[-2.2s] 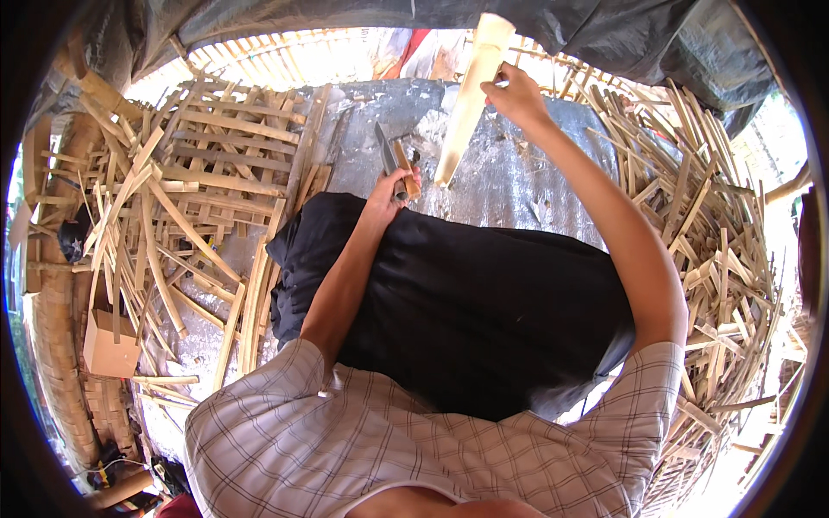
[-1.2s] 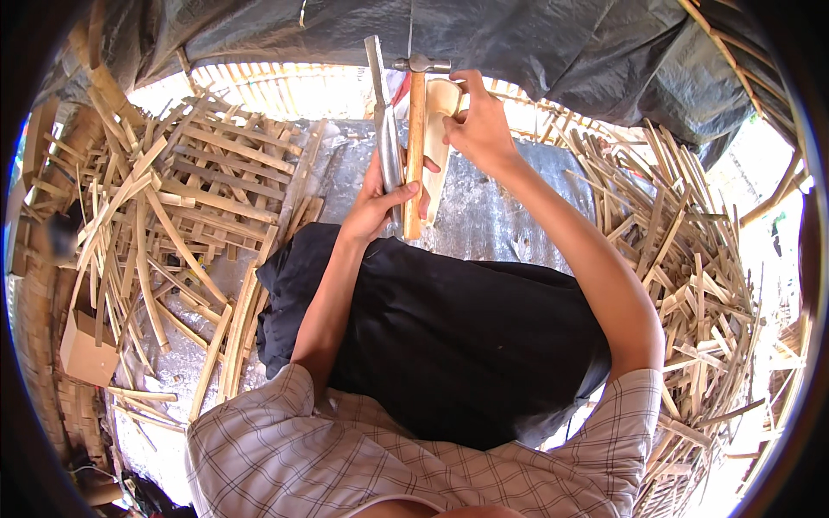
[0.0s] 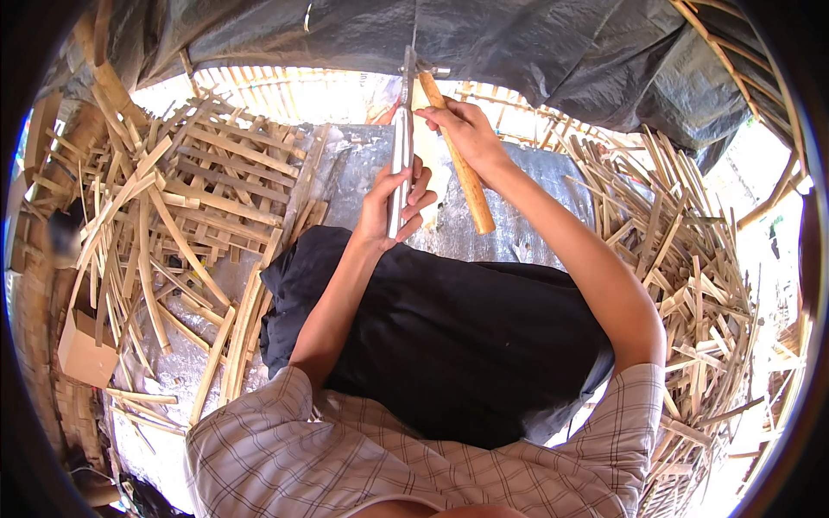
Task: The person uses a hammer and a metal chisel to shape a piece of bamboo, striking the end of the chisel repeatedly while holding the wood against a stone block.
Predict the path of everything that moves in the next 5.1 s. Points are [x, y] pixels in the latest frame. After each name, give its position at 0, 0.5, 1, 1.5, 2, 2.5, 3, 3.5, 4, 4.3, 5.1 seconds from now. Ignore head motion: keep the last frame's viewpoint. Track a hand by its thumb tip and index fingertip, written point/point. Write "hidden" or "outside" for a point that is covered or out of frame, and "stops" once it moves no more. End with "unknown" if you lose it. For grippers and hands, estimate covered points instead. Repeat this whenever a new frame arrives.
wooden-handled hammer: [451, 137] [451, 133] [452, 136] [465, 134] [466, 133] [470, 133] [472, 136] [472, 137] [475, 136] [495, 122] [528, 137]
metal chisel blade: [403, 140] [390, 139] [398, 137] [409, 136] [407, 132] [417, 138] [420, 137] [415, 135] [418, 135] [435, 135] [441, 127]
pale split bamboo piece: [426, 153] [415, 153] [419, 148] [398, 126] [395, 125] [404, 132] [408, 131] [407, 124] [409, 125] [429, 119] [427, 115]
left hand: [407, 168]/[417, 177] [387, 155]/[411, 167] [403, 152]/[418, 166] [426, 152]/[426, 171] [425, 151]/[424, 168] [439, 160]/[437, 174] [439, 160]/[434, 178] [431, 155]/[433, 174] [426, 151]/[432, 174] [426, 138]/[446, 167] [436, 123]/[455, 148]
right hand: [428, 112]/[427, 127] [436, 100]/[424, 108] [439, 100]/[426, 112] [453, 103]/[450, 125] [447, 102]/[431, 107] [453, 100]/[442, 115] [454, 104]/[434, 110] [457, 105]/[464, 126] [457, 103]/[448, 116] [482, 92]/[468, 106] [509, 138]/[511, 135]

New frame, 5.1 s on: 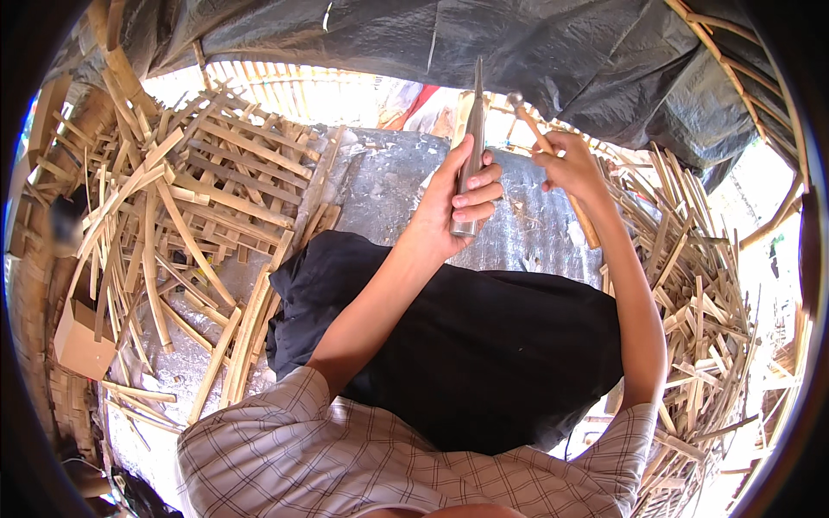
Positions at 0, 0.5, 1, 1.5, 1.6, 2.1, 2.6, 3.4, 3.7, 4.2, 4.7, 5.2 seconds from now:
wooden-handled hammer: [551, 155] [555, 101] [567, 89] [553, 122] [564, 114] [594, 94] [555, 123] [538, 135] [556, 134] [556, 132] [574, 121] [572, 136]
metal chisel blade: [473, 142] [480, 142] [478, 144] [487, 146] [479, 146] [494, 151] [496, 153] [509, 165] [513, 172] [503, 165] [505, 155] [510, 158]
pale split bamboo piece: [460, 129] [468, 127] [466, 129] [474, 134] [467, 131] [481, 135] [482, 137] [490, 158] [493, 165] [481, 160] [485, 145] [488, 152]
left hand: [468, 138]/[486, 165] [472, 144]/[492, 171] [470, 143]/[491, 169] [479, 146]/[499, 172] [471, 144]/[491, 171] [486, 150]/[506, 178] [488, 150]/[508, 177] [502, 156]/[519, 183] [506, 165]/[524, 195] [496, 157]/[515, 186] [499, 143]/[515, 169] [505, 146]/[522, 171]
right hand: [533, 155]/[533, 153] [552, 111]/[558, 118] [560, 104]/[567, 121] [548, 131]/[560, 140] [560, 124]/[572, 137] [576, 114]/[582, 121] [562, 135]/[569, 142] [541, 145]/[550, 149] [553, 141]/[561, 158] [553, 142]/[560, 149] [563, 126]/[573, 123] [568, 138]/[576, 141]

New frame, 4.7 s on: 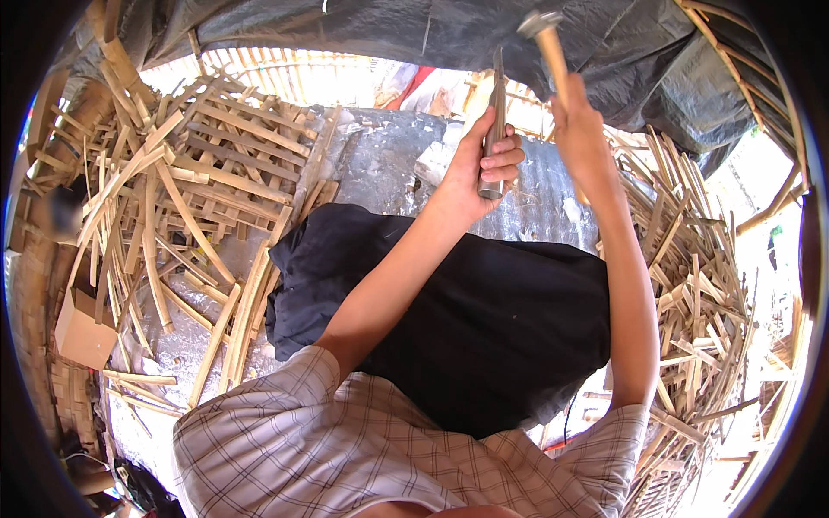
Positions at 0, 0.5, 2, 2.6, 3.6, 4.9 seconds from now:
wooden-handled hammer: [563, 89] [561, 103] [621, 72] [547, 117] [569, 82] [552, 75]
right hand: [552, 93]/[562, 92] [557, 105]/[566, 109] [587, 90]/[592, 95] [543, 124]/[551, 130] [567, 92]/[572, 106] [550, 92]/[560, 104]

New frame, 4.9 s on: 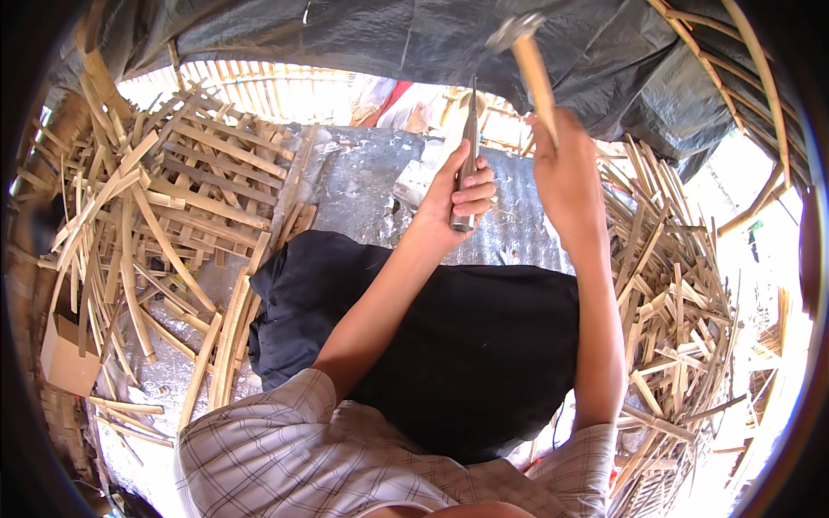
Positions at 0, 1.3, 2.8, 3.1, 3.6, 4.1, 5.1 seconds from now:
wooden-handled hammer: [543, 104] [513, 149] [502, 166] [462, 90] [441, 70] [455, 31] [454, 21]
metal chisel blade: [469, 150] [366, 93] [315, 62] [319, 71] [334, 83] [310, 88] [325, 82]
pale split bamboo piece: [453, 135] [417, 140] [359, 125] [363, 125] [362, 124] [348, 133] [360, 129]
left hand: [465, 143]/[480, 168] [383, 101]/[369, 102] [304, 84]/[291, 79] [307, 90]/[300, 81] [305, 110]/[294, 107] [283, 116]/[276, 113] [295, 111]/[285, 108]
right hand: [540, 121]/[549, 134] [514, 160]/[519, 165] [493, 171]/[498, 164] [453, 99]/[457, 104] [446, 83]/[455, 90] [450, 44]/[462, 57] [445, 43]/[458, 47]

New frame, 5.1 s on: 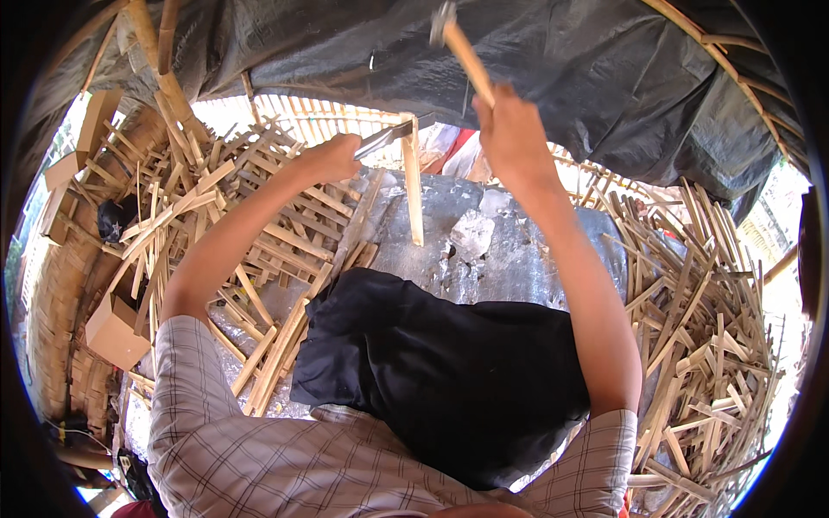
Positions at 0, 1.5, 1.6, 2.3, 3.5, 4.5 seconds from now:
wooden-handled hammer: [484, 88] [482, 201] [488, 207] [449, 149] [479, 167] [468, 127]
metal chisel blade: [382, 137] [371, 143] [376, 142] [378, 137] [405, 154] [410, 173]
pale split bamboo piece: [413, 181] [419, 174] [422, 174] [417, 175] [433, 166] [425, 177]
left hand: [356, 162]/[347, 158] [359, 161]/[353, 155] [363, 164]/[357, 158] [395, 139]/[381, 143] [417, 170]/[408, 170] [424, 179]/[419, 183]
right hand: [478, 109]/[490, 112] [490, 204]/[492, 207] [493, 207]/[496, 211] [451, 161]/[457, 163] [480, 171]/[485, 174] [475, 152]/[481, 154]

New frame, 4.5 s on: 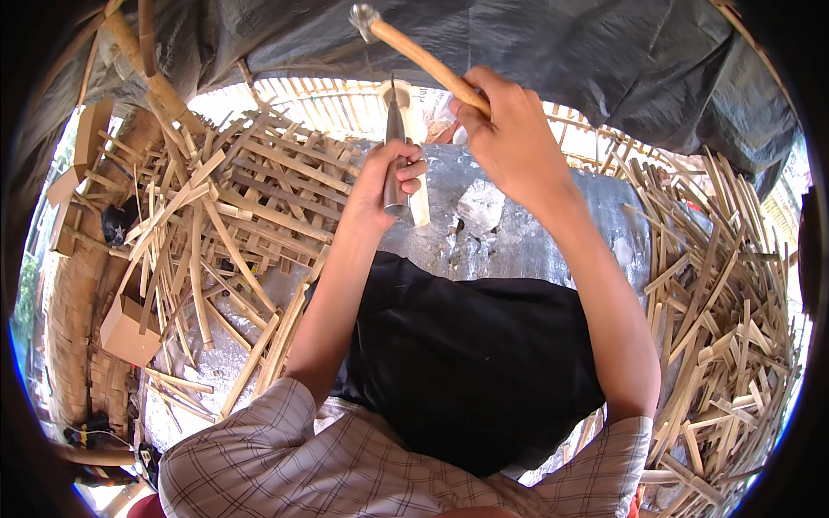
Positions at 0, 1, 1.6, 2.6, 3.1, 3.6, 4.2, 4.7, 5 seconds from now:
wooden-handled hammer: [452, 82] [483, 53] [451, 88] [464, 110] [467, 123] [475, 117] stops
pale split bamboo piece: [413, 145] [399, 130] [384, 133] [398, 138] [400, 142] stops
right hand: [462, 110]/[472, 113] [470, 93]/[488, 104] [451, 108]/[469, 120] [461, 130]/[482, 142] [464, 133]/[479, 154] [462, 126]/[482, 142] stops

